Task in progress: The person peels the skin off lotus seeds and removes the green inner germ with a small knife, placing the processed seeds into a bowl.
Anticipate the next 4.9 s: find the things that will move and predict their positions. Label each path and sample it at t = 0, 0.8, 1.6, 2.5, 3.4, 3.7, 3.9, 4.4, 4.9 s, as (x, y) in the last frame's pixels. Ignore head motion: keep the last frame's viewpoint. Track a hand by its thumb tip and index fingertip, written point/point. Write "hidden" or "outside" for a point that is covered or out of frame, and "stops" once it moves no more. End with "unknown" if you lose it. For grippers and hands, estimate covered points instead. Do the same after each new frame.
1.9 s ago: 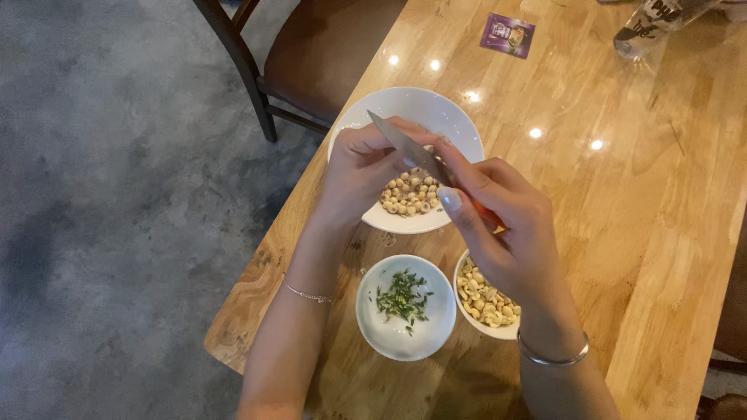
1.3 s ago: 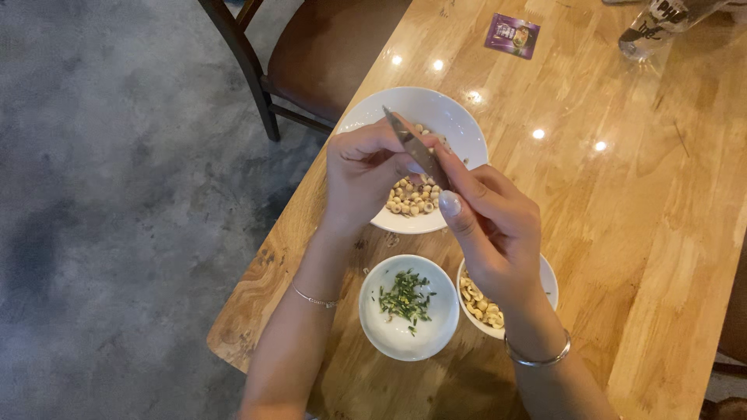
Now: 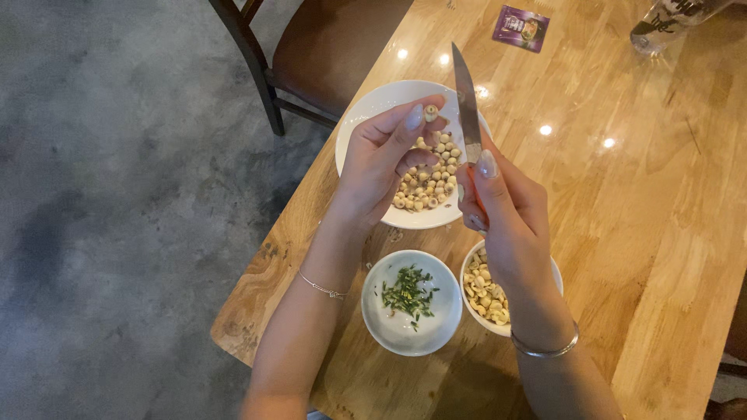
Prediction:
small knife with orange handle: (473, 146) (452, 145) (462, 157) (471, 167) (510, 163) (575, 171) (564, 187) (557, 189) (606, 177)
lotus seed: (431, 113) (437, 122) (444, 137) (467, 141) (466, 137) (476, 142) (470, 146) (485, 157) (480, 159)
left hand: (413, 117)/(435, 102) (432, 135)/(439, 110) (434, 144)/(442, 123) (459, 156)/(469, 146) (459, 144)/(477, 132) (465, 152)/(488, 140) (455, 148)/(478, 153) (471, 158)/(497, 156) (506, 254)/(521, 239)
right hand: (487, 162)/(461, 128) (464, 172)/(452, 120) (480, 176)/(447, 138) (475, 195)/(476, 131) (533, 186)/(485, 136) (606, 189)/(547, 137) (587, 196)/(530, 184) (584, 199)/(527, 154) (638, 190)/(577, 141)

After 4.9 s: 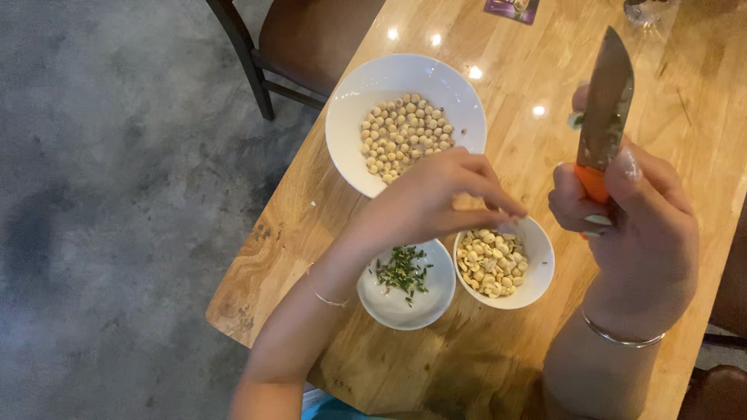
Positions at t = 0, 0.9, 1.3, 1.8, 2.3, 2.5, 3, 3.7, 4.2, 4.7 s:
small knife with orange handle: (599, 146) (483, 159) (562, 168) (554, 176) (556, 162) (555, 157) (558, 157) (555, 166) (552, 172) (464, 252)
lotus seed: (473, 133) (464, 135) (454, 137) (466, 149) (467, 151) (468, 151) (471, 144) (470, 157) (465, 163) (401, 103)
left hand: (499, 230)/(514, 215) (457, 154)/(454, 119) (448, 149)/(451, 120) (460, 165)/(463, 134) (462, 164)/(464, 135) (460, 165)/(463, 136) (462, 159)/(462, 129) (463, 169)/(463, 140) (453, 168)/(459, 145) (392, 109)/(395, 96)
right hand: (630, 156)/(570, 112) (513, 158)/(474, 196) (500, 169)/(489, 143) (503, 163)/(491, 153) (508, 165)/(486, 160) (510, 165)/(487, 158) (508, 160)/(490, 153) (496, 170)/(493, 144) (478, 180)/(483, 168) (439, 254)/(433, 246)

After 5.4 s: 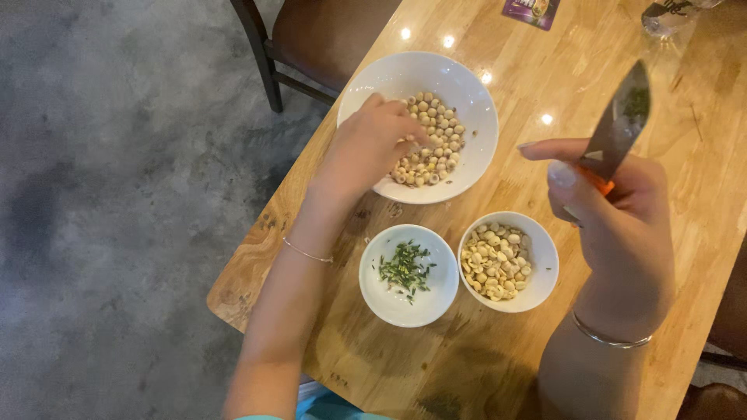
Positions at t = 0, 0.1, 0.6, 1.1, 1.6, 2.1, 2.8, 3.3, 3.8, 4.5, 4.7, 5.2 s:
small knife with orange handle: (603, 156) (594, 159) (573, 154) (490, 145) (514, 152) (488, 144) (478, 158) (477, 153) (505, 142) (494, 137) stops
lotus seed: hidden hidden hidden (466, 112) (476, 110) (467, 114) (469, 126) (461, 113) (454, 100) (458, 95) (464, 95) (480, 100)
left hand: (423, 154)/(429, 144) (416, 165)/(420, 155) (429, 174)/(423, 162) (451, 123)/(464, 104) (464, 123)/(483, 99) (457, 126)/(464, 100) (457, 138)/(457, 124) (459, 144)/(455, 132) (441, 105)/(457, 78) (444, 107)/(458, 77) (447, 107)/(467, 78) (463, 117)/(481, 90)
right hand: (557, 175)/(534, 156) (549, 175)/(527, 160) (534, 171)/(514, 156) (523, 151)/(480, 121) (548, 135)/(482, 118) (503, 157)/(481, 112) (488, 174)/(483, 127) (485, 168)/(484, 131) (532, 141)/(479, 141) (514, 138)/(482, 111) (517, 139)/(487, 101) (511, 140)/(488, 97)

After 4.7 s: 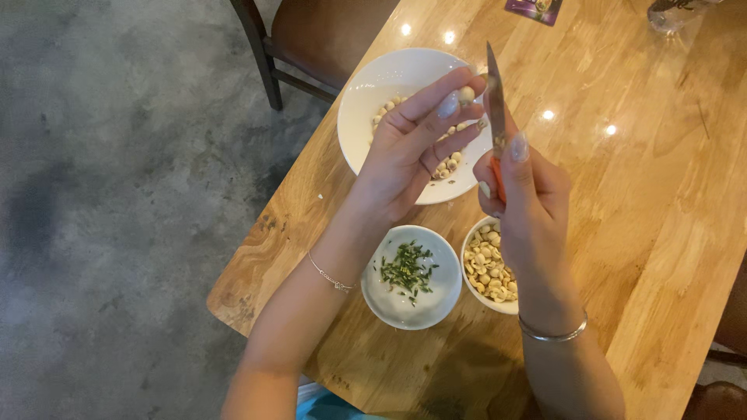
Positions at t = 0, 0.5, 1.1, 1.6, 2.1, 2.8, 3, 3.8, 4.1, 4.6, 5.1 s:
small knife with orange handle: (498, 134) (492, 135) (484, 141) (482, 145) (496, 166) (500, 169) (499, 164) (515, 144) (524, 151) (653, 136) (571, 139)
lotus seed: (466, 94) (482, 100) (474, 109) (472, 115) (490, 135) (492, 144) (491, 140) (497, 111) (477, 97) (657, 86) (562, 105)
left hand: (447, 106)/(468, 77) (464, 117)/(483, 88) (462, 124)/(436, 107) (465, 128)/(415, 131) (483, 155)/(431, 129) (485, 159)/(425, 168) (490, 155)/(435, 173) (473, 114)/(436, 115) (459, 107)/(437, 96) (530, 248)/(530, 217) (442, 119)/(431, 101)
right hand: (521, 141)/(489, 100) (515, 142)/(490, 96) (504, 146)/(480, 102) (504, 148)/(476, 110) (507, 180)/(486, 128) (517, 189)/(490, 138) (519, 179)/(495, 130) (547, 145)/(496, 182) (569, 138)/(500, 114) (713, 128)/(642, 100) (614, 121)/(550, 85)

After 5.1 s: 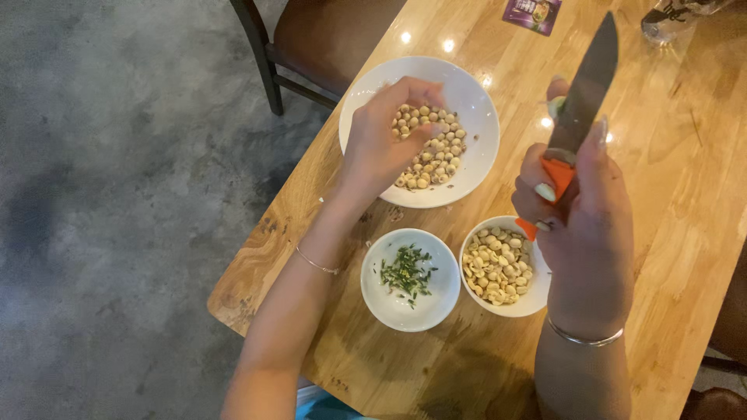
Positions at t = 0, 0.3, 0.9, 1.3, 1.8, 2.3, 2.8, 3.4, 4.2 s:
small knife with orange handle: (567, 140) (521, 148) (509, 156) (488, 162) (480, 180) (484, 184) (507, 181) (511, 158) (505, 155)
lotus seed: (558, 107) (508, 120) (454, 108) (434, 99) (435, 121) (433, 137) hidden hidden hidden
left hand: (441, 121)/(431, 104) (483, 151)/(482, 112) (444, 118)/(453, 92) (424, 107)/(431, 83) (430, 127)/(438, 112) (432, 143)/(435, 126) (429, 157)/(429, 133) (419, 256)/(433, 250) (428, 252)/(432, 244)
right hand: (608, 122)/(547, 88) (555, 131)/(496, 153) (523, 167)/(526, 107) (500, 175)/(485, 134) (507, 176)/(461, 153) (511, 182)/(467, 159) (531, 180)/(487, 156) (530, 159)/(489, 135) (524, 157)/(489, 132)

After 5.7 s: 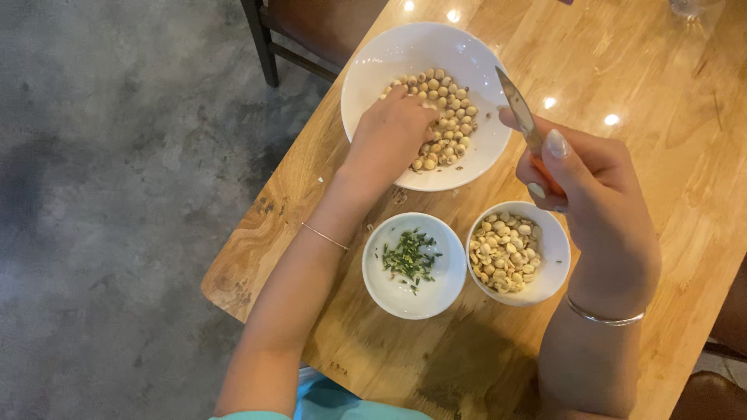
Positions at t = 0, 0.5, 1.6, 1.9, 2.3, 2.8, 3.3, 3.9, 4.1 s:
small knife with orange handle: (532, 138) (529, 138) (493, 119) (492, 124) (492, 122) (503, 114) (525, 118) (522, 113) (523, 109)
lotus seed: hidden hidden (484, 91) (485, 94) (489, 92) (496, 94) (501, 97) (500, 89) (499, 88)
left hand: (429, 134)/(436, 117) (426, 137)/(416, 129) (463, 100)/(483, 80) (462, 100)/(485, 81) (469, 101)/(491, 84) (478, 107)/(488, 96) (481, 102)/(501, 87) (479, 90)/(497, 70) (475, 89)/(499, 59)
right hand: (556, 138)/(506, 116) (548, 138)/(501, 120) (510, 134)/(501, 84) (505, 141)/(500, 85) (509, 139)/(506, 86) (520, 137)/(517, 91) (553, 127)/(507, 92) (542, 123)/(511, 84) (544, 121)/(511, 81)

